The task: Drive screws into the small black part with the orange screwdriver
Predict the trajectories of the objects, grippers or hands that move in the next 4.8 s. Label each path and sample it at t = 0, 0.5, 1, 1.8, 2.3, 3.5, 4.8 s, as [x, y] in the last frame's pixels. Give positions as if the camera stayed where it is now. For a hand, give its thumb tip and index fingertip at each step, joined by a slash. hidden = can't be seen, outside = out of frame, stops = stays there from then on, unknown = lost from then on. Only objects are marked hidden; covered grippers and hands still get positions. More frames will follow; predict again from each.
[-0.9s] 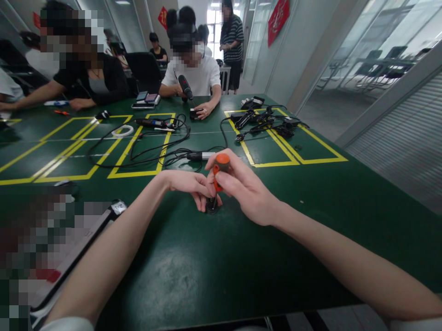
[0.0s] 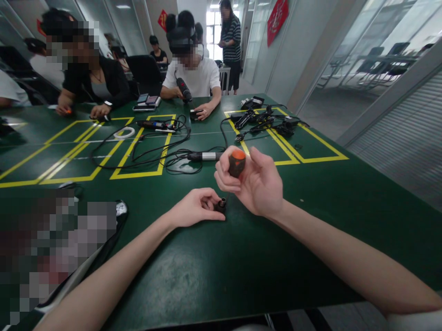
orange and gray screwdriver: [235, 165] [242, 167] [245, 166] [244, 166] [240, 169] [246, 168] [247, 173]
left hand: [226, 220]/[219, 208] [221, 216]/[218, 204] [223, 218]/[220, 204] [222, 215]/[222, 203] [227, 221]/[227, 204] [221, 219]/[224, 196] [225, 216]/[224, 203]
right hand: [242, 140]/[228, 170] [246, 141]/[238, 171] [250, 128]/[239, 167] [242, 139]/[242, 166] [238, 146]/[241, 164] [241, 135]/[241, 171] [240, 143]/[241, 177]

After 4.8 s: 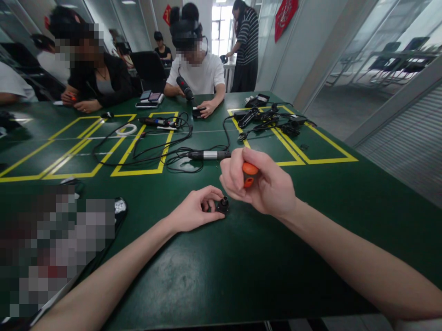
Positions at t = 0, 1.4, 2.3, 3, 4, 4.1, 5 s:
left hand: [226, 217]/[225, 203] [227, 216]/[226, 204] [225, 214]/[221, 204] [221, 213]/[225, 201] [225, 220]/[223, 205] [223, 219]/[223, 203] [225, 221]/[218, 211]
right hand: [242, 142]/[243, 179] [240, 144]/[238, 176] [239, 152]/[238, 166] [247, 140]/[235, 162] [242, 152]/[239, 170] [240, 149]/[237, 178] [245, 148]/[240, 168]

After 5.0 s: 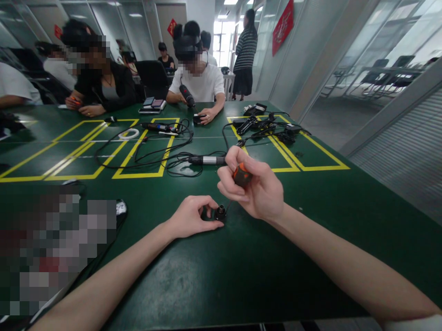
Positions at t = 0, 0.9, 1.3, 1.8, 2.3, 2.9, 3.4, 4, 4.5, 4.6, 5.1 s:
left hand: [223, 225]/[216, 215] [222, 226]/[224, 208] [220, 227]/[223, 209] [220, 226]/[218, 210] [220, 224]/[216, 215] [220, 222]/[220, 210] [219, 222]/[222, 208] [220, 224]/[218, 206] [223, 231]/[223, 213] stops
right hand: [241, 154]/[237, 173] [238, 146]/[233, 178] [236, 154]/[232, 181] [239, 155]/[237, 175] [236, 155]/[237, 171] [240, 152]/[235, 181] [241, 150]/[238, 184] [233, 148]/[235, 184] [235, 150]/[229, 179] [239, 152]/[232, 172] [241, 150]/[230, 173]

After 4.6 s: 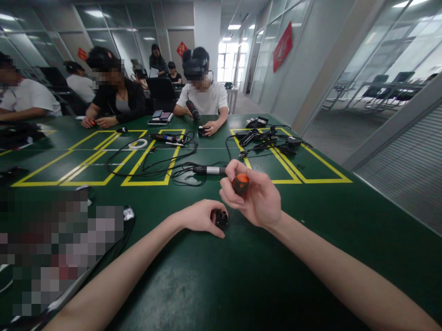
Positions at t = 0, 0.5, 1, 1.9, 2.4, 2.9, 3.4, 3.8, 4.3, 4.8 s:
orange and gray screwdriver: [240, 185] [241, 185] [241, 185] [243, 183] [249, 181] stops
left hand: [224, 241]/[226, 223] [221, 240]/[227, 224] [226, 239]/[226, 222] [235, 232]/[219, 221] [233, 228]/[216, 222] [231, 230]/[223, 217] [223, 227]/[223, 211] [222, 228]/[215, 214] [221, 225]/[224, 216] [220, 223]/[223, 212]
right hand: [240, 166]/[234, 183] [242, 163]/[232, 184] [238, 160]/[233, 191] [237, 160]/[236, 188] [241, 158]/[243, 190] [242, 155]/[241, 184] [244, 157]/[246, 186] [241, 159]/[243, 183] [243, 167]/[241, 176] [249, 161]/[241, 186]

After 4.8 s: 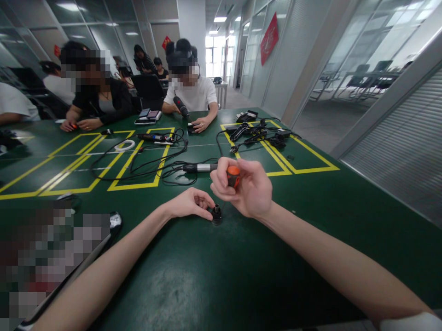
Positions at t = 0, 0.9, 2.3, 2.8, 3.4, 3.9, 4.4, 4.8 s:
right hand: [233, 157]/[228, 183] [229, 162]/[231, 177] [225, 159]/[229, 184] [226, 161]/[226, 185] [225, 155]/[223, 176] [227, 158]/[224, 176] [225, 154]/[223, 174] [227, 150]/[224, 177]

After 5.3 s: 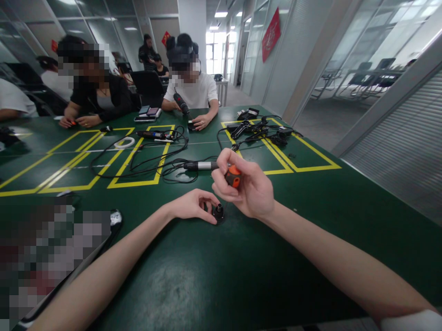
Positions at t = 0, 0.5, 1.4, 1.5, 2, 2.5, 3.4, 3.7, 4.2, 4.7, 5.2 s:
orange and gray screwdriver: [233, 177] [233, 176] [235, 177] [235, 178] [235, 179] [234, 175] [227, 180] [227, 179] [226, 176] [222, 174] [227, 174]
left hand: [218, 227]/[218, 212] [218, 226]/[217, 213] [219, 227]/[218, 214] [219, 227]/[217, 215] [218, 226]/[217, 213] [227, 234]/[222, 210] [226, 217]/[215, 211] stops
right hand: [230, 154]/[227, 175] [230, 156]/[228, 175] [226, 157]/[232, 186] [228, 157]/[232, 185] [224, 154]/[233, 189] [206, 178]/[220, 175] [222, 197]/[221, 193] [223, 198]/[220, 190] [222, 193]/[222, 188] stops

